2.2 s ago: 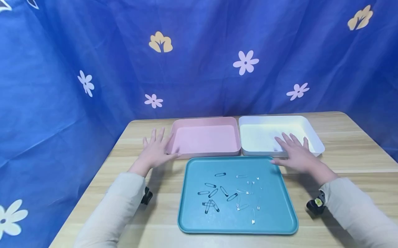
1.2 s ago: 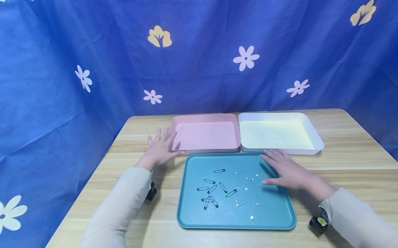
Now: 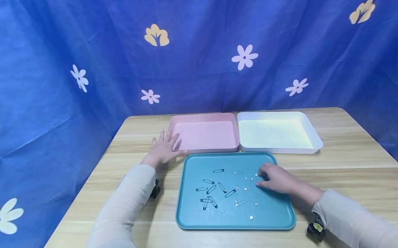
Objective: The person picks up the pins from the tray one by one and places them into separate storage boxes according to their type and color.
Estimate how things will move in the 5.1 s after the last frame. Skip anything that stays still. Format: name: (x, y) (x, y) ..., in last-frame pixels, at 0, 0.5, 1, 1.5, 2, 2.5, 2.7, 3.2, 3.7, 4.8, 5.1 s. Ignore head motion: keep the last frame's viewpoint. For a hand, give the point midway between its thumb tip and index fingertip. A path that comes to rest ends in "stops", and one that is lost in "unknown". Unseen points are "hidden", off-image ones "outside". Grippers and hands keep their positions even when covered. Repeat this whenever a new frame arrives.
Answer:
silver safety pin: (259, 176) (258, 176) (257, 177) (257, 176) (257, 175) (255, 167) (252, 163) (244, 154) (238, 149) (220, 136) (217, 136)
right hand: (248, 181) (249, 180) (252, 179) (252, 179) (252, 177) (249, 170) (246, 166) (238, 158) (232, 151) (213, 137) (209, 136)

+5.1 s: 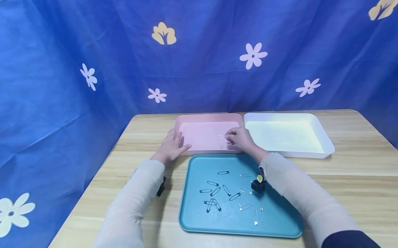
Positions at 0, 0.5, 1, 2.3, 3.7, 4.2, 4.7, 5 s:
silver safety pin: (223, 136) (219, 135) (216, 138) (213, 139) stops
right hand: (215, 137) (212, 135) (208, 137) (206, 137) (220, 140) (225, 148) (231, 158) (232, 165)

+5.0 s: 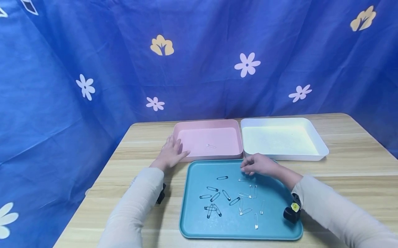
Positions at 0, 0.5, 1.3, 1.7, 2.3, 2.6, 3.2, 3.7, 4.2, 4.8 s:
silver safety pin: (244, 180) (244, 180) (242, 179) (241, 178) (239, 172) (236, 169) (229, 165) (226, 154) (224, 147) (215, 139)
right hand: (231, 169) (233, 176) (235, 180) (234, 178) (231, 172) (228, 171) (221, 168) (219, 157) (216, 149) (208, 141)

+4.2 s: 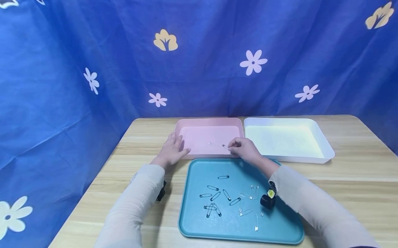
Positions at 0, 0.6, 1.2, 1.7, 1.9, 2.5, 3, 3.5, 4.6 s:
silver safety pin: (226, 147) (218, 139) (218, 137) (217, 139) (216, 140) (216, 142) stops
right hand: (218, 149) (210, 140) (211, 138) (210, 141) (210, 143) (210, 143) (210, 142) (212, 141) (222, 154)

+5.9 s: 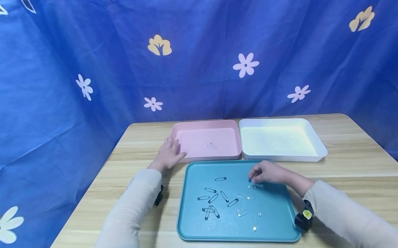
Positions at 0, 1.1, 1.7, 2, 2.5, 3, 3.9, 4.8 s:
silver safety pin: (254, 191) (254, 191) (255, 191) (253, 186) (248, 178) (238, 166) (225, 150) (213, 147)
right hand: (241, 181) (246, 193) (249, 192) (245, 187) (238, 178) (228, 165) (215, 149) (206, 147)

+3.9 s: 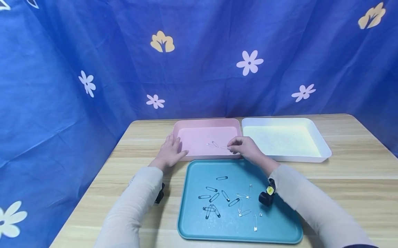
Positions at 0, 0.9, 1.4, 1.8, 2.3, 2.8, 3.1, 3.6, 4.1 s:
silver safety pin: (227, 149) (215, 145) stops
right hand: (217, 147) (208, 145) (207, 147) (205, 147) (206, 146) (207, 144) (209, 147) (217, 151) (227, 164)

